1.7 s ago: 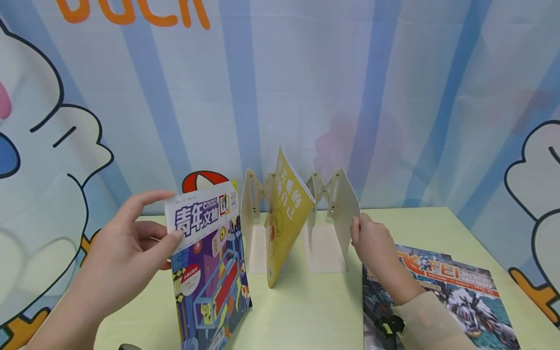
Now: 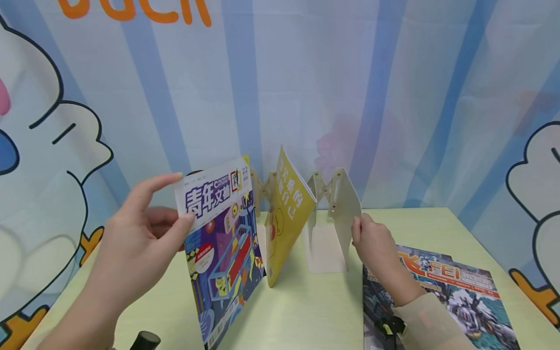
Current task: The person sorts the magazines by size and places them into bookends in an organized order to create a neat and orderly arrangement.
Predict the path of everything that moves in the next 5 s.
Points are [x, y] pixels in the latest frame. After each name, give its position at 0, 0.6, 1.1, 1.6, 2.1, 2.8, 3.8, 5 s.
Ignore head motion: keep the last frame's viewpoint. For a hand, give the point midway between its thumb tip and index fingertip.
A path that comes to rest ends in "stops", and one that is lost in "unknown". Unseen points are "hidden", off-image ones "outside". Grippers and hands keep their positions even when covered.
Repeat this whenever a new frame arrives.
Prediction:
magazine with purple-and-white front and yellow back: [223, 244] [229, 234] [233, 230] [235, 224] [236, 216] [241, 208] [270, 214] [286, 202]
left hand: [196, 192] [204, 188] [207, 188] [211, 187] [213, 184] [218, 182] [265, 207] [299, 212]

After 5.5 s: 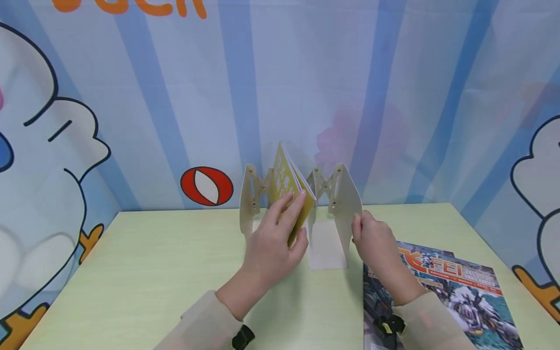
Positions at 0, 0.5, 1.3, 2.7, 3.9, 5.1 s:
magazine with purple-and-white front and yellow back: [286, 199] [286, 206] [284, 213] stops
left hand: [301, 208] [290, 207] [249, 200] stops
right hand: [349, 219] [349, 219] [349, 220] [359, 226] [384, 269] [390, 263]

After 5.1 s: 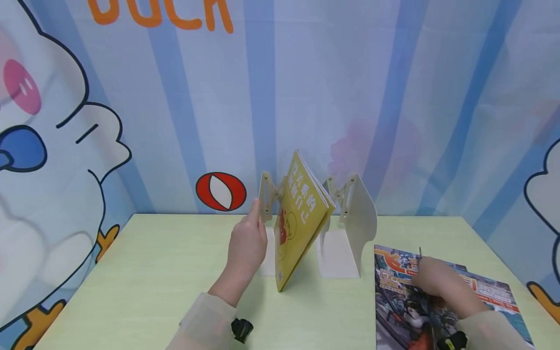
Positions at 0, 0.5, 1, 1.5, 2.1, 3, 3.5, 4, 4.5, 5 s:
FEI magazine with dark purple back: [473, 316] [457, 313] [420, 293] [416, 288] [418, 282] [416, 275] [415, 272] [418, 269] [420, 266] [422, 263]
right hand: [402, 273] [416, 277] [408, 265] [406, 256] [409, 249] [410, 242] [412, 240] [417, 237] [424, 238] [429, 237]

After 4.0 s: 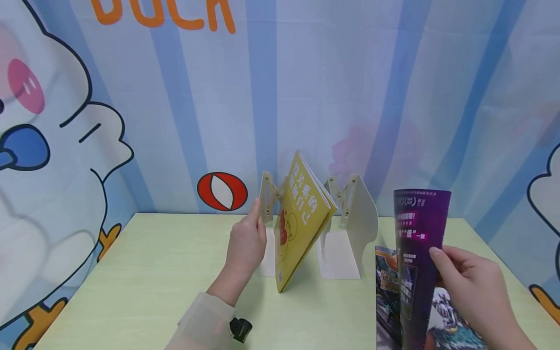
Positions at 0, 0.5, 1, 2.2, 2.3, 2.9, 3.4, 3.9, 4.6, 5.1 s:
FEI magazine with dark purple back: [419, 270] [421, 268] [423, 265] [422, 260] [423, 259] [396, 248] [373, 242] [361, 236] [357, 229] [352, 228]
right hand: [418, 239] [425, 239] [430, 239] [448, 244] [449, 243] [419, 238] [393, 236] [378, 229] [370, 219] [359, 229]

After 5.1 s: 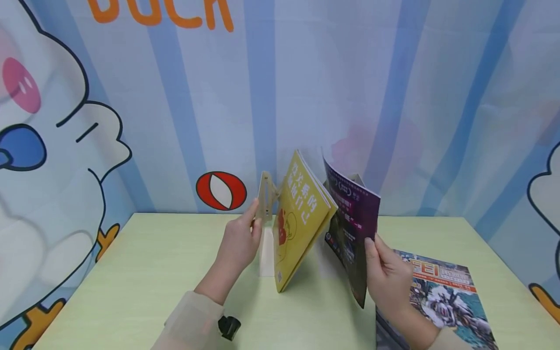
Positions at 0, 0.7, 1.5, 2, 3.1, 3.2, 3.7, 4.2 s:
FEI magazine with dark purple back: [352, 227] [360, 224] [349, 223] [343, 224] [336, 224] stops
right hand: [359, 229] [366, 232] [348, 232] [337, 235] [331, 237] [331, 238] [333, 241] [336, 246]

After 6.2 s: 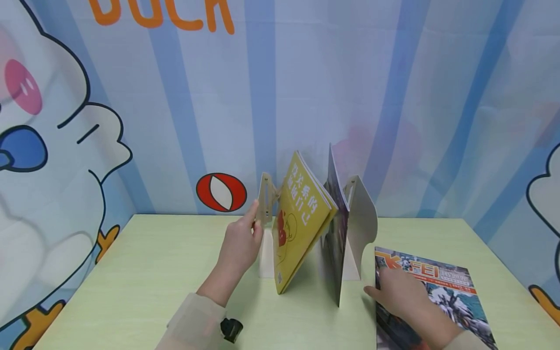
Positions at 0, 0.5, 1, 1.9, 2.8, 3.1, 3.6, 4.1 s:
FEI magazine with dark purple back: [432, 304] [432, 304] [432, 305] [435, 302] [395, 278] [395, 274] [397, 267] [405, 262]
right hand: [365, 285] [366, 290] [370, 296] [380, 283] [384, 259] [385, 255] [392, 254] [403, 251]

